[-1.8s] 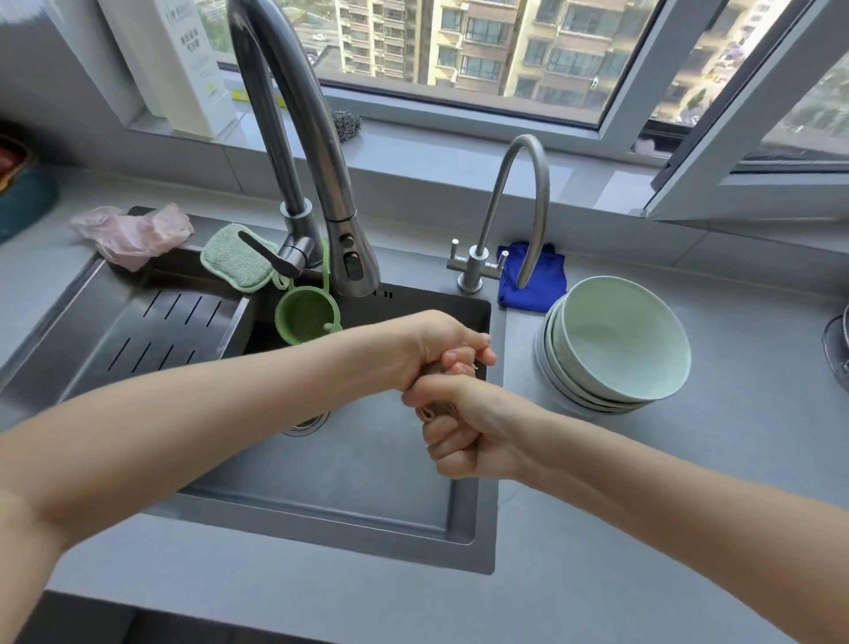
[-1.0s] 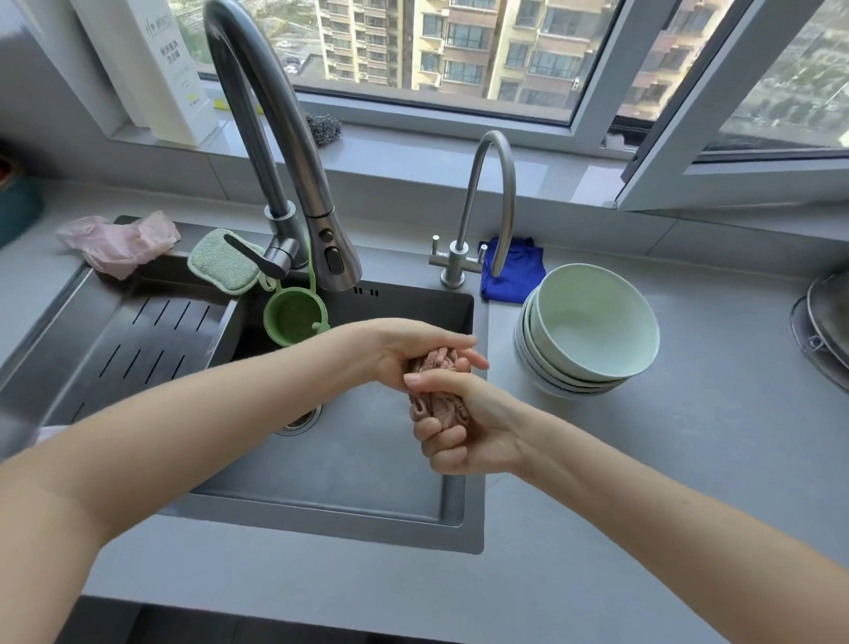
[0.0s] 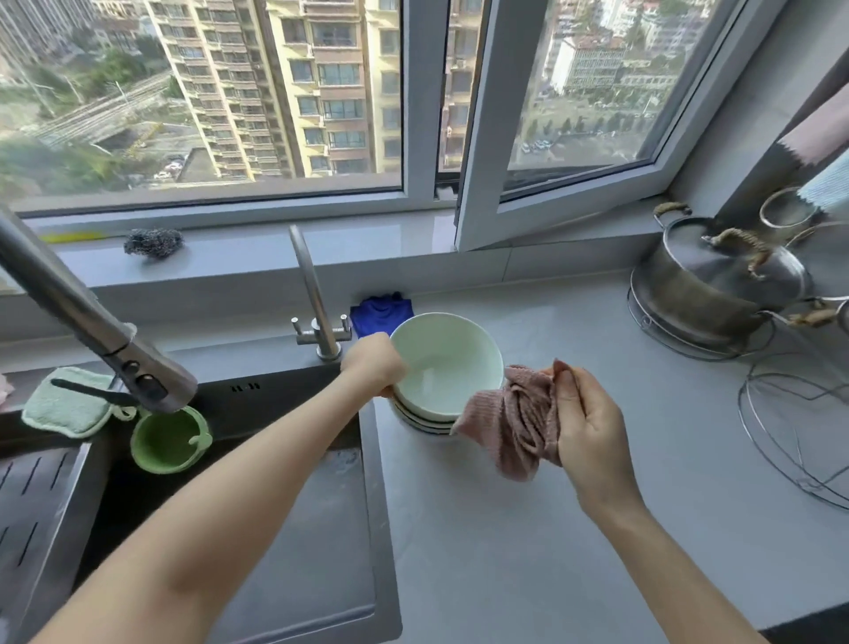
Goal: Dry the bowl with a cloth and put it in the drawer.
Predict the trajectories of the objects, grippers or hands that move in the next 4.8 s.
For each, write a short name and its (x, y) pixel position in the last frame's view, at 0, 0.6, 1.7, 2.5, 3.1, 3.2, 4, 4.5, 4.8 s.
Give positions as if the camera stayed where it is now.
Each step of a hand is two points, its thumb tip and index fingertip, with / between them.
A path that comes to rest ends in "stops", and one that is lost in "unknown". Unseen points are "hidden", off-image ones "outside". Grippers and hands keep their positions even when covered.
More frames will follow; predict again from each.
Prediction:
dusty pink dish cloth: (515, 420) (528, 442) (393, 544) (184, 569) (236, 630) (302, 563) (275, 536) (281, 619) (310, 536)
pale green bowl: (444, 365) (453, 365) (248, 518) (196, 556) (221, 574) (234, 578) (251, 548) (266, 571) (301, 491)
left hand: (384, 372)/(392, 374) (387, 360)/(421, 340) (233, 505)/(231, 466) (167, 532)/(210, 524) (197, 538)/(236, 526) (209, 535)/(241, 526) (226, 502)/(268, 497) (238, 525)/(276, 517) (264, 511)/(293, 459)
right hand: (560, 369)/(533, 383) (518, 375)/(524, 407) (348, 471)/(361, 508) (192, 582)/(195, 552) outside (308, 573)/(287, 580) (281, 583)/(259, 524) outside/(234, 623) (335, 573)/(295, 550)

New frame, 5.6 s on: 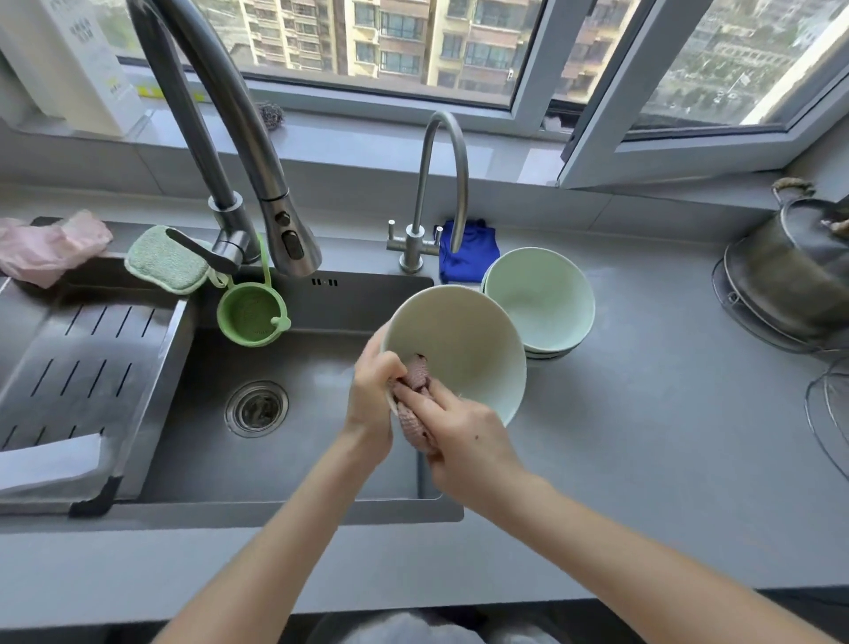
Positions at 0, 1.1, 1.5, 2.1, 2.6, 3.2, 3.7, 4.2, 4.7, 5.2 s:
dusty pink dish cloth: (414, 405) (614, 274) (517, 282) (604, 264) (758, 259) outside (821, 206) outside outside hidden
pale green bowl: (455, 356) (415, 351) (463, 313) (518, 356) (641, 340) outside outside outside outside hidden
left hand: (405, 371)/(432, 335) (375, 368)/(406, 339) (478, 369)/(501, 359) (485, 381)/(503, 410) (573, 305)/(597, 332) outside outside/(807, 288) (762, 287)/(799, 313) outside unknown
right hand: (438, 450)/(391, 392) (600, 309)/(592, 279) (480, 323)/(498, 255) (580, 261)/(570, 267) (763, 231)/(697, 259) outside/(814, 204) (822, 195)/(773, 192) outside outside unknown

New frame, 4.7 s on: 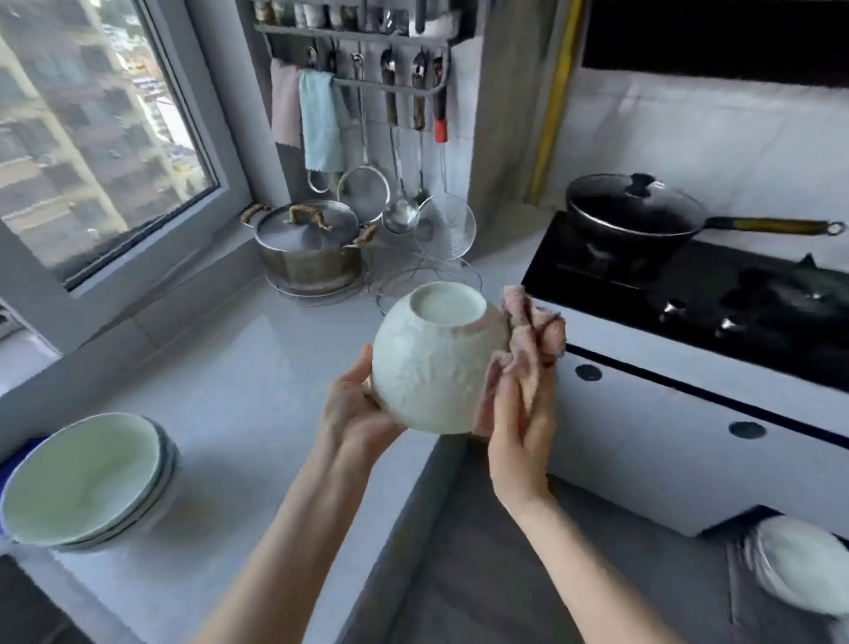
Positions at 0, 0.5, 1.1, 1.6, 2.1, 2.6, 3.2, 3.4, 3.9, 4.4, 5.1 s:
dusty pink dish cloth: (523, 353) outside outside outside outside outside outside outside outside (643, 568) (234, 425)
pale green bowl: (439, 359) outside outside outside outside outside outside outside outside hidden hidden
left hand: (377, 338)/(408, 340) outside outside outside (780, 621)/(772, 618) (779, 630)/(771, 630) (770, 627)/(757, 614) (817, 615)/(794, 606) outside (605, 599)/(585, 577) (80, 550)/(96, 559)
right hand: (500, 364)/(513, 318) outside outside outside outside outside outside outside outside (643, 587)/(650, 574) (225, 423)/(211, 409)

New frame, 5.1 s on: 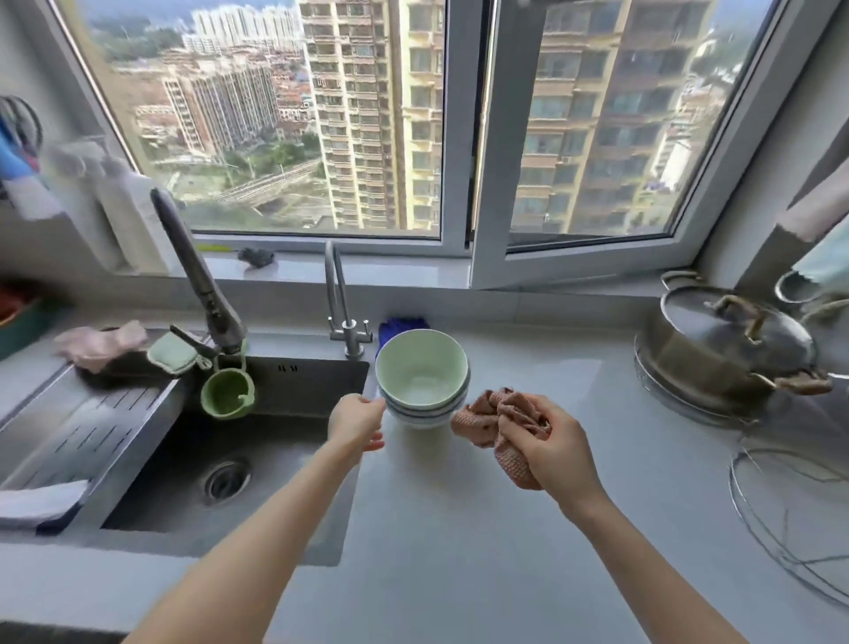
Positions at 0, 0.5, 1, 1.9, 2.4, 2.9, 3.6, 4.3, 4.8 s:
dusty pink dish cloth: (501, 428) (499, 373) (498, 363) (488, 312) (475, 315) (393, 356) (413, 376) (440, 273) (467, 208)
pale green bowl: (422, 368) (423, 371) (421, 363) (433, 321) (415, 324) (419, 357) (432, 367) (434, 288) (456, 301)
left hand: (381, 400)/(380, 412) (377, 367)/(379, 368) (388, 340)/(399, 333) (392, 299)/(418, 271) (392, 298)/(407, 294) (394, 306)/(418, 319) (414, 315)/(436, 327) (417, 321)/(436, 314) (428, 307)/(444, 318)
right hand: (498, 420)/(500, 402) (494, 368)/(495, 355) (496, 358)/(498, 346) (472, 314)/(484, 301) (462, 313)/(471, 300) (387, 376)/(377, 347) (388, 398)/(389, 390) (399, 306)/(414, 270) (461, 241)/(444, 178)

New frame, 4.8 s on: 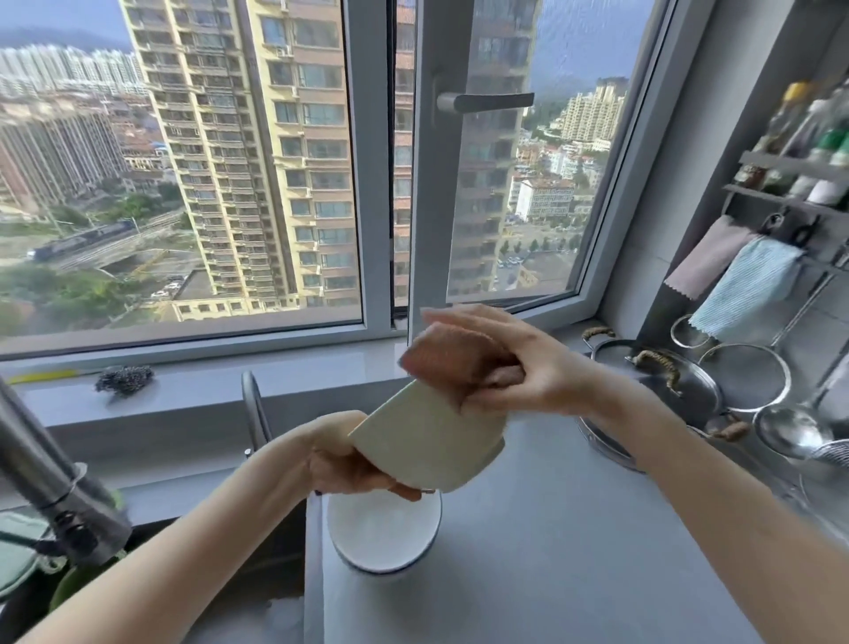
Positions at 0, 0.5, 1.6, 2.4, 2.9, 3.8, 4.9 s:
dusty pink dish cloth: (455, 361) (447, 397) (485, 351) (477, 396) (593, 537) hidden hidden
pale green bowl: (430, 438) (424, 453) (433, 394) (423, 378) (504, 490) hidden hidden
left hand: (399, 454)/(422, 466) (381, 421)/(387, 429) (410, 387)/(412, 371) (377, 341)/(405, 353) (475, 486)/(502, 476) unknown
right hand: (456, 405)/(419, 325) (452, 449)/(471, 421) (464, 320)/(435, 329) (445, 423)/(450, 364) (570, 468)/(557, 458) unknown

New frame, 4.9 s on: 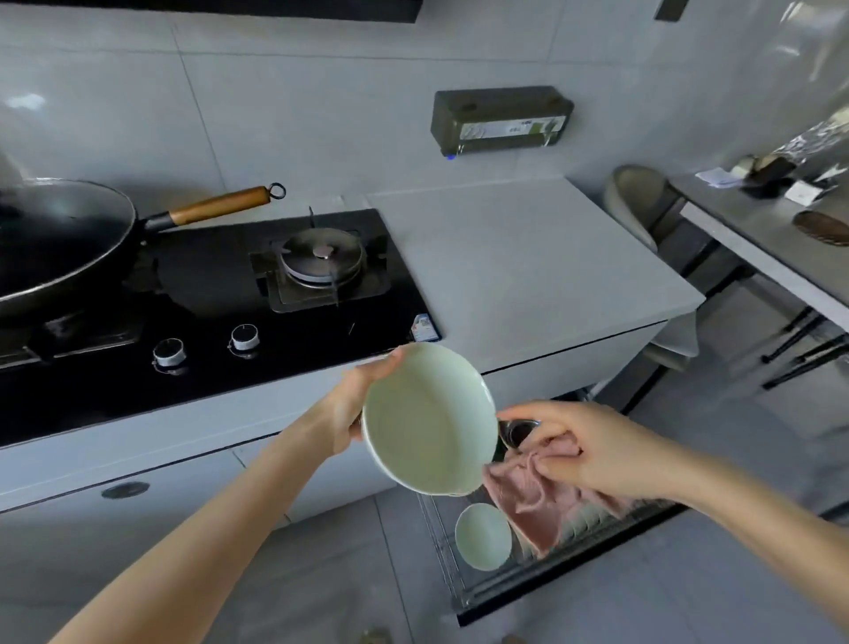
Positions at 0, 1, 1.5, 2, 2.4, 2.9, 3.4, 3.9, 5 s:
dusty pink dish cloth: (541, 494) (550, 506) (528, 532) (524, 521) (498, 505) outside hidden hidden hidden
pale green bowl: (428, 418) (505, 509) (488, 530) (485, 529) (480, 537) (480, 537) hidden hidden hidden
left hand: (402, 349)/(416, 369) (477, 528)/(478, 528) (461, 546)/(458, 549) (457, 558)/(461, 556) (449, 536)/(447, 543) outside unknown
right hand: (531, 468)/(489, 420) (526, 495)/(536, 494) (506, 515)/(513, 518) (515, 511)/(521, 508) (475, 489)/(476, 478) outside unknown

